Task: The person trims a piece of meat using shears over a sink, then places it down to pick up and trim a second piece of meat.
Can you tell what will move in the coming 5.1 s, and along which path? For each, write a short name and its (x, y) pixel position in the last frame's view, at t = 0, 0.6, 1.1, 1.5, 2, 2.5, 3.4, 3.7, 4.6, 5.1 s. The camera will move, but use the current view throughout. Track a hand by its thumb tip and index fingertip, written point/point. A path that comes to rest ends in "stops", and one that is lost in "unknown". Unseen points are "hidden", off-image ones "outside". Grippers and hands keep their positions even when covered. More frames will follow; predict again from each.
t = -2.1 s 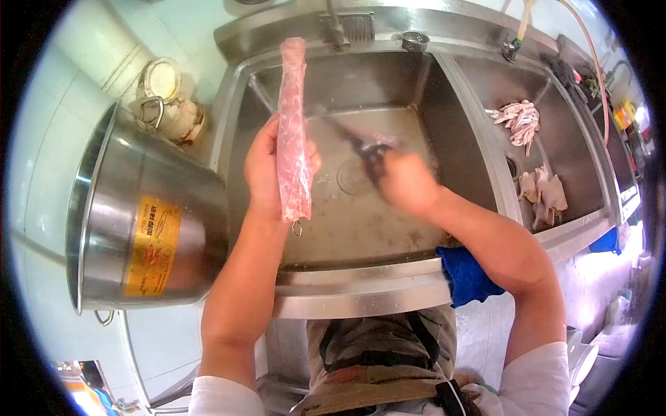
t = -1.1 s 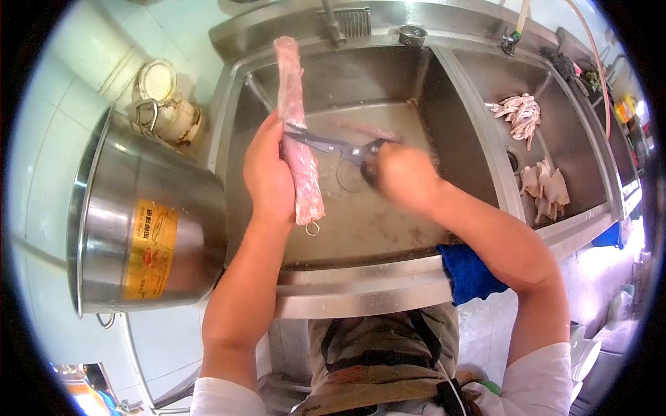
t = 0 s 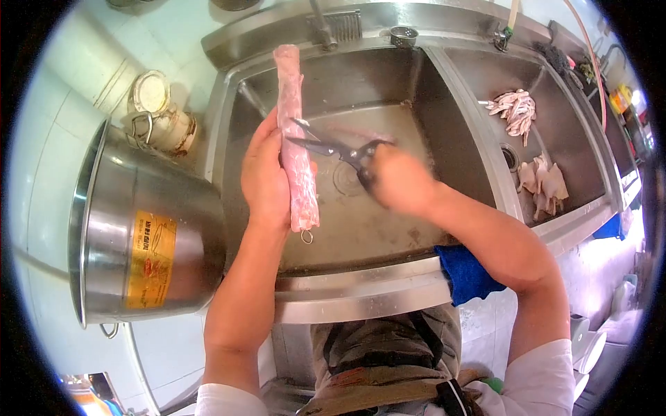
long pink meat piece with metal ring: (293, 140) (300, 141) (298, 145) (292, 149) (299, 145) (296, 143) (296, 145) (300, 144) (311, 148) (306, 147)
black kitchen shears: (349, 154) (356, 151) (356, 144) (359, 144) (372, 131) (361, 157) (358, 150) stops
left hand: (281, 131)/(290, 111) (298, 147)/(309, 118) (302, 152)/(310, 126) (304, 153)/(296, 125) (305, 148)/(297, 117) (277, 131)/(292, 123) (280, 132)/(293, 116) (284, 132)/(299, 119) (297, 136)/(313, 121) (291, 131)/(309, 121)
right hand: (370, 174)/(380, 166) (372, 170)/(383, 161) (375, 156)/(385, 156) (382, 168)/(388, 159) (393, 160)/(402, 156) (380, 173)/(390, 159) (381, 174)/(392, 164) (378, 172)/(385, 162) (385, 171)/(391, 163) (380, 170)/(386, 156)

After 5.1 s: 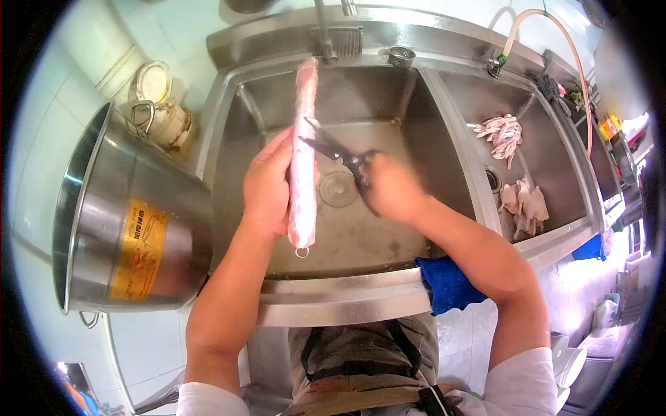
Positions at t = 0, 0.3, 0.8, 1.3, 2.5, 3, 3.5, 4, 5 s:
black kitchen shears: (352, 160) (357, 157) (354, 153) (387, 190) (350, 164) (348, 160) (359, 156) (364, 148) (358, 152)
left hand: (291, 138)/(308, 129) (290, 137)/(305, 131) (294, 140)/(306, 130) (292, 148)/(303, 137) (302, 166)/(293, 127) (300, 163)/(305, 131) (302, 169)/(317, 135) (299, 171)/(317, 132) (307, 167)/(309, 135)
right hand: (369, 183)/(375, 170) (375, 181)/(385, 177) (375, 176)/(383, 167) (402, 208)/(403, 205) (375, 186)/(381, 177) (368, 185)/(374, 174) (371, 181)/(378, 174) (376, 176)/(383, 171) (371, 179)/(376, 167)

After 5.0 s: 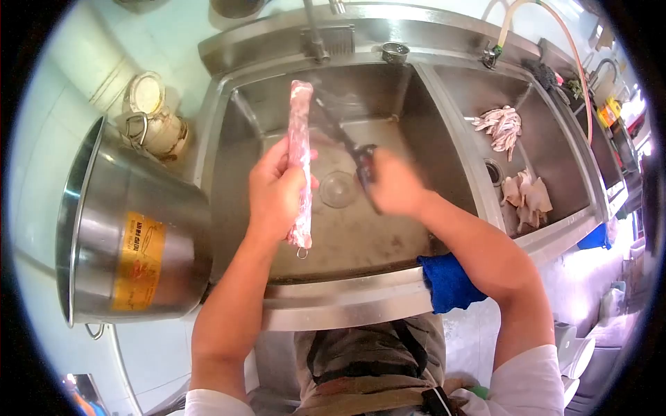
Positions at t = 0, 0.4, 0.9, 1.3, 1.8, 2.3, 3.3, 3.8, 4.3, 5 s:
long pink meat piece with metal ring: (300, 162) (305, 164) (303, 165) (308, 165) (313, 163) stops
black kitchen shears: (355, 152) (354, 155) (353, 153) (358, 147) (365, 126) (380, 117) (371, 128) (378, 125) (372, 128) (377, 122)
left hand: (302, 170)/(302, 138) (301, 177)/(311, 137) (294, 182)/(314, 142) (295, 186)/(322, 145) (316, 169)/(311, 137) (312, 168)/(311, 139) (311, 173)/(312, 138) (312, 178)/(318, 142) (308, 173)/(319, 141) (316, 172)/(310, 138)
right hand: (369, 178)/(374, 166) (369, 179)/(377, 174) (373, 180)/(381, 173) (372, 163)/(381, 161) (384, 156)/(396, 140) (389, 155)/(394, 150) (386, 158)/(394, 147) stops

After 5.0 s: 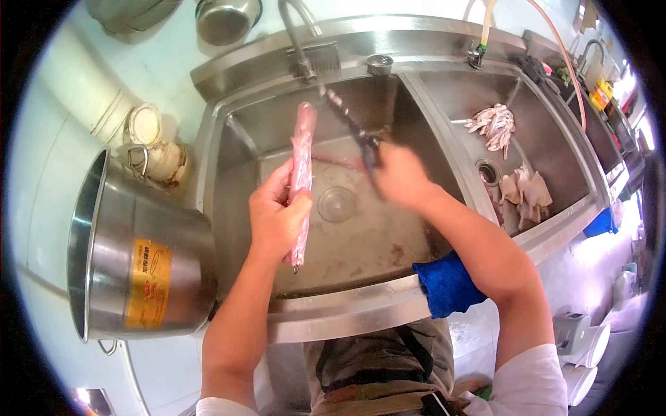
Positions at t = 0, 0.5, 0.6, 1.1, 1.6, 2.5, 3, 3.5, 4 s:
long pink meat piece with metal ring: (302, 182) (301, 184) (299, 185) (302, 179) (303, 192) (296, 171) (254, 188) (248, 184) (242, 188)
black kitchen shears: (362, 137) (361, 139) (369, 130) (360, 139) (372, 168) (375, 211) (342, 183) (329, 205) (333, 204)
left hand: (305, 192)/(298, 160) (305, 195)/(296, 161) (305, 196)/(298, 164) (306, 197)/(299, 161) (305, 191)/(297, 175) (302, 159)/(298, 162) (219, 159)/(244, 161) (215, 153)/(240, 164) (208, 154)/(232, 171)
right hand: (371, 171)/(381, 162) (377, 162)/(387, 158) (377, 165)/(383, 162) (380, 167)/(386, 157) (377, 186)/(390, 190) (394, 217)/(396, 216) (365, 203)/(366, 192) (353, 217)/(356, 203) (356, 213)/(360, 208)

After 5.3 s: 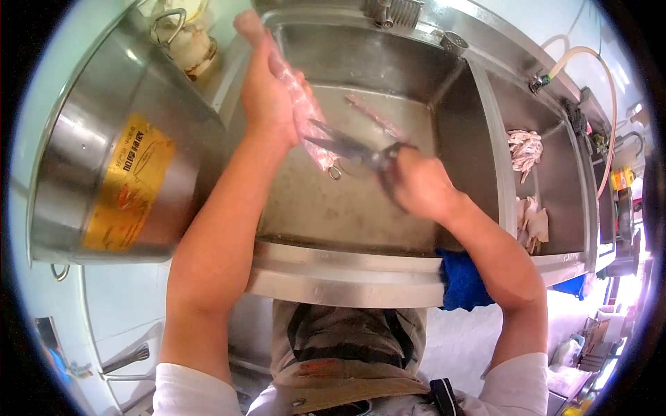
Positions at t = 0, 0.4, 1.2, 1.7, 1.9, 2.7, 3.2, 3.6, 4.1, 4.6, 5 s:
long pink meat piece with metal ring: (292, 94) (295, 97) (327, 101) (322, 113) (332, 112) (331, 121) (329, 127) (307, 122) (299, 119) (310, 122) (314, 125)
black kitchen shears: (373, 158) (376, 157) (379, 144) (377, 144) (391, 129) (378, 147) (395, 137) (378, 166) (387, 152) (368, 162) (372, 156)
left hand: (263, 43)/(282, 69) (265, 42)/(285, 70) (312, 54)/(336, 64) (319, 55)/(336, 69) (324, 58)/(347, 71) (324, 51)/(342, 79) (301, 54)/(331, 88) (283, 49)/(308, 84) (274, 48)/(294, 82) (289, 55)/(317, 83) (290, 57)/(322, 78)
right hand: (397, 177)/(402, 165) (398, 179)/(405, 169) (400, 169)/(407, 156) (399, 169)/(409, 161) (394, 163)/(402, 158) (394, 170)/(400, 159) (397, 171)/(405, 165) (404, 181)/(408, 166) (396, 181)/(403, 177) (386, 174)/(402, 169) (392, 179)/(400, 169)

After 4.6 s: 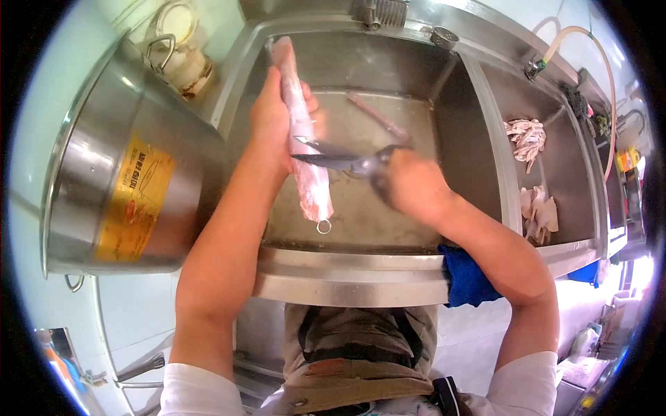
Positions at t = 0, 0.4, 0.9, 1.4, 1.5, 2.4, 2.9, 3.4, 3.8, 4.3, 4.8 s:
long pink meat piece with metal ring: (301, 130) (304, 133) (308, 133) (309, 135) (308, 136) (319, 139) (320, 138) (332, 144) (335, 147) (327, 148) (310, 139)
black kitchen shears: (363, 164) (365, 158) (365, 155) (362, 163) (361, 161) (376, 136) (369, 144) (377, 137) (382, 129) (396, 176) (403, 175)
left hand: (275, 68)/(303, 93) (276, 70)/(308, 87) (281, 72)/(324, 84) (282, 73)/(328, 82) (282, 74)/(327, 83) (307, 71)/(341, 79) (306, 70)/(340, 73) (313, 80)/(349, 81) (315, 86)/(350, 87) (308, 90)/(336, 112) (305, 79)/(318, 94)
right hand: (381, 175)/(397, 168) (387, 179)/(395, 169) (384, 171)/(390, 174) (381, 183)/(392, 176) (384, 181)/(394, 177) (388, 168)/(394, 166) (391, 166)/(401, 161) (394, 158)/(405, 152) (396, 148)/(409, 134) (407, 189)/(412, 187) (414, 189)/(422, 185)

